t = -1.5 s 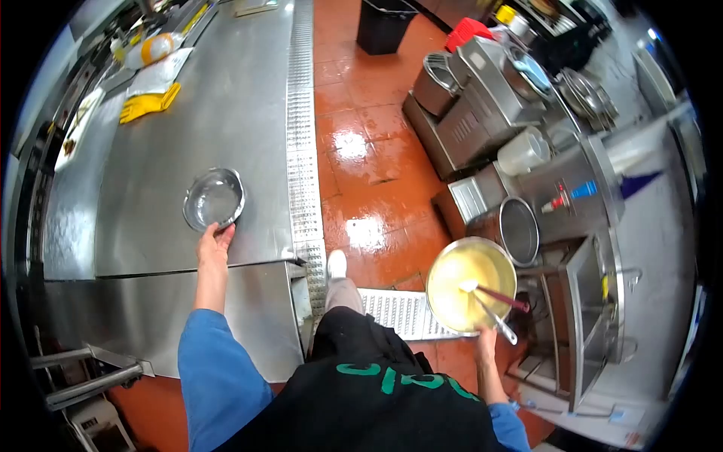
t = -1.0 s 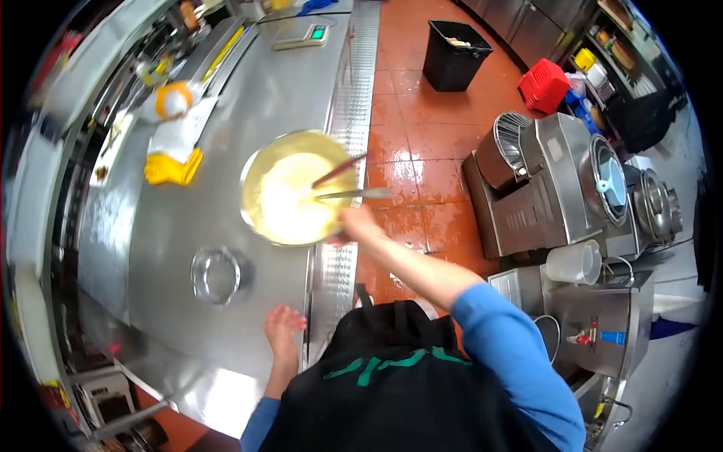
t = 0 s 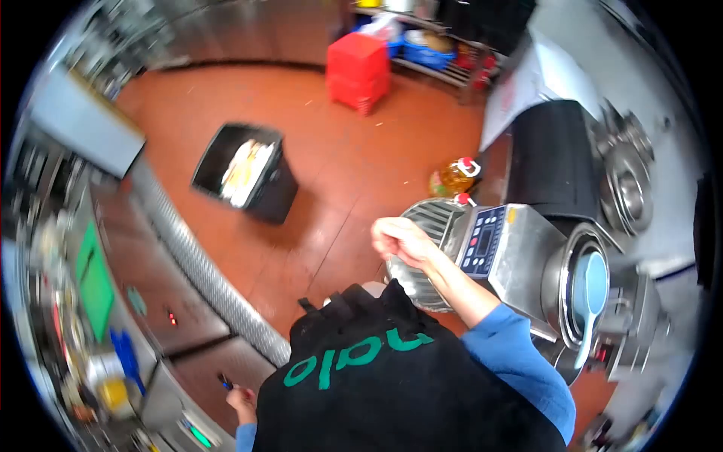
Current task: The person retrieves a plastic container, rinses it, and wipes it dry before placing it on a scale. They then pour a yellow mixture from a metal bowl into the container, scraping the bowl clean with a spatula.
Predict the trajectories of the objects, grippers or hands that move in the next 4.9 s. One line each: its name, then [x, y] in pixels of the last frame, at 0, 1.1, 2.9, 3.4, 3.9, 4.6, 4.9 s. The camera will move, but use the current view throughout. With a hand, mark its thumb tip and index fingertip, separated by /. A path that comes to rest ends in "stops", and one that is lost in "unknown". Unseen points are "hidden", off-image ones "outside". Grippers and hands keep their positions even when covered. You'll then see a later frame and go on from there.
clear plastic container: hidden hidden hidden hidden [632, 42] [626, 25] [618, 31]
left hand: [238, 380]/[241, 382] [482, 27]/[485, 35] unknown
right hand: [381, 222]/[379, 239] [475, 39]/[494, 29] unknown

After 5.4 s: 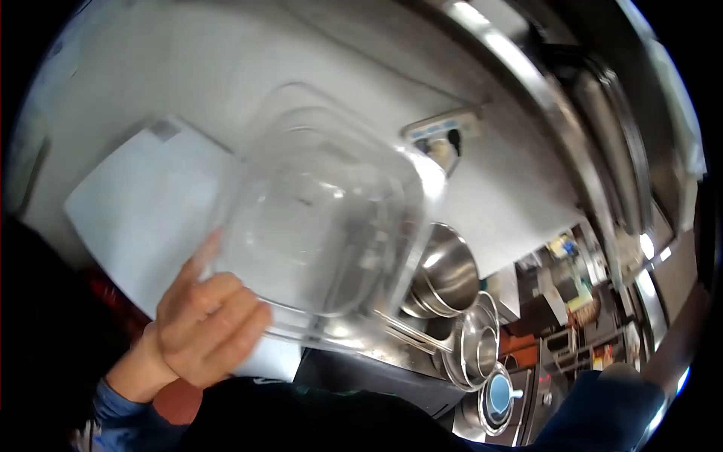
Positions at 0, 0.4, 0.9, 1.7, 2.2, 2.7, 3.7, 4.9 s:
clear plastic container: [322, 220] [388, 239] [457, 406] outside outside outside [519, 368] [468, 312]
left hand: [251, 315]/[255, 311] [318, 331]/[331, 331] [366, 419]/[378, 438] outside outside outside [515, 364]/[513, 360] [489, 316]/[488, 303]

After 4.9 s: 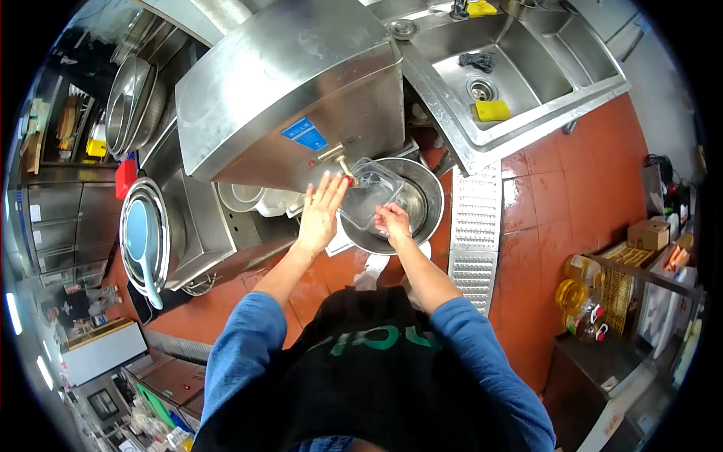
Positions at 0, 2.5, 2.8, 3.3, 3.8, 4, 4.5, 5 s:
clear plastic container: [371, 195] [329, 294] [200, 375] [217, 313] [201, 438] [204, 446] outside [195, 448]
left hand: [329, 209]/[344, 178] [336, 375]/[338, 373] [305, 401]/[305, 399] [269, 415]/[270, 412] [214, 448]/[217, 447] [218, 451]/outside outside [200, 448]/[202, 449]
right hand: [377, 205]/[382, 210] [331, 250]/[340, 253] [192, 360]/[197, 360] [206, 301]/[209, 303] [188, 429]/[188, 429] [191, 438]/[191, 435] [180, 427]/[172, 416] [172, 404]/[172, 408]

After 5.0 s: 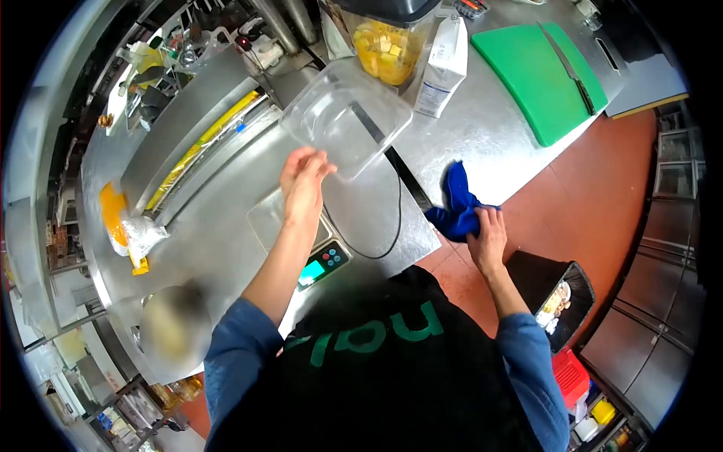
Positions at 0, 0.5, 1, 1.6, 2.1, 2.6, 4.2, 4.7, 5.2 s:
clear plastic container: [346, 119] [354, 106] stops
blue cloth: [459, 208] [288, 255] [230, 223] [248, 235] [210, 221] [248, 224] [218, 248] stops
digital kitchen scale: [296, 235] [296, 235] [296, 235] [307, 254] [308, 258] [329, 238] [296, 199] stops
white paper towel: hidden hidden hidden hidden hidden hidden outside [338, 193] [310, 205]
left hand: [322, 156]/[316, 153] [278, 266]/[290, 252] [238, 232]/[233, 214] [266, 262]/[262, 247] [223, 232]/[220, 215] [273, 240]/[273, 226] [268, 279]/[249, 275] [313, 169]/[359, 160] [286, 181]/[323, 167]
right hand: [473, 232]/[477, 210] [312, 316]/[288, 273] [297, 275]/[283, 254] [306, 247]/[289, 226] [309, 256]/[297, 225] [314, 242]/[325, 201] outside [362, 249]/[355, 219] outside

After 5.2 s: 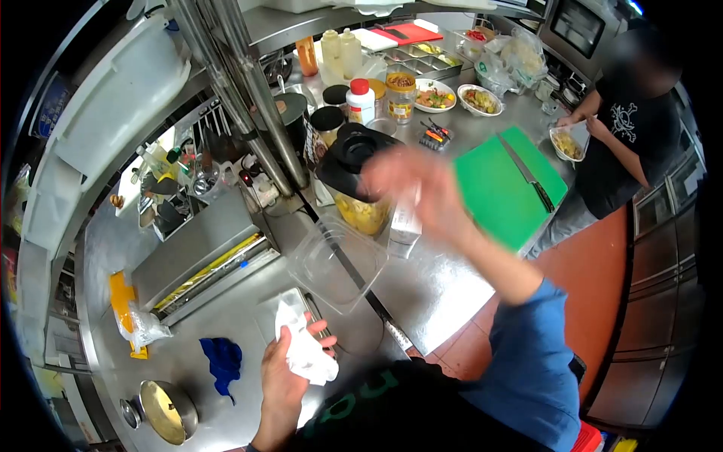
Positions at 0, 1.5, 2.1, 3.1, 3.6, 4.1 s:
clear plastic container: [337, 263] [337, 263] [337, 263] [336, 264] [375, 318] [438, 365]
white paper towel: [303, 345] [351, 342] [364, 321] [375, 263] [412, 275] [455, 290]
left hand: [286, 329]/[311, 317] [295, 321]/[351, 311] [334, 304]/[375, 302] [299, 253]/[291, 239] [333, 334]/[335, 301] [402, 416]/[454, 435]
right hand: [380, 181]/[371, 181] [369, 334]/[364, 321] [380, 347]/[367, 325] [401, 278]/[392, 256] [363, 313]/[352, 300] [437, 317]/[439, 292]

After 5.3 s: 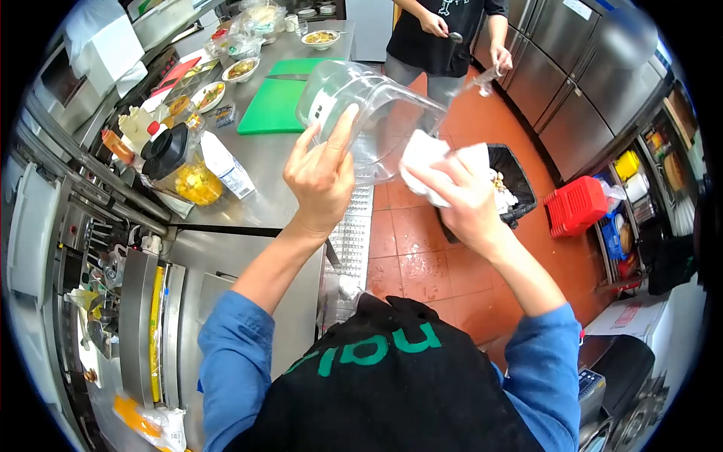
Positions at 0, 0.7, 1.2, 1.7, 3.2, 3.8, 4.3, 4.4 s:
clear plastic container: [371, 122] [332, 135] [340, 148] [335, 150] [249, 156] [306, 157] [314, 204] [324, 207]
white paper towel: [435, 166] [340, 183] [337, 120] [318, 154] [411, 194] [372, 160] [323, 162] [336, 146]
left hand: [338, 148]/[355, 105] [286, 169]/[268, 126] [292, 170]/[274, 136] [298, 180]/[288, 146] [228, 194]/[213, 188] [274, 205]/[261, 196] [269, 217]/[255, 196] [277, 219]/[265, 194]
right hand: [438, 191]/[409, 167] [337, 214]/[309, 182] [328, 150]/[310, 125] [314, 162]/[309, 152] [418, 204]/[403, 182] [373, 172]/[371, 141] [331, 200]/[305, 193] [346, 180]/[334, 172]

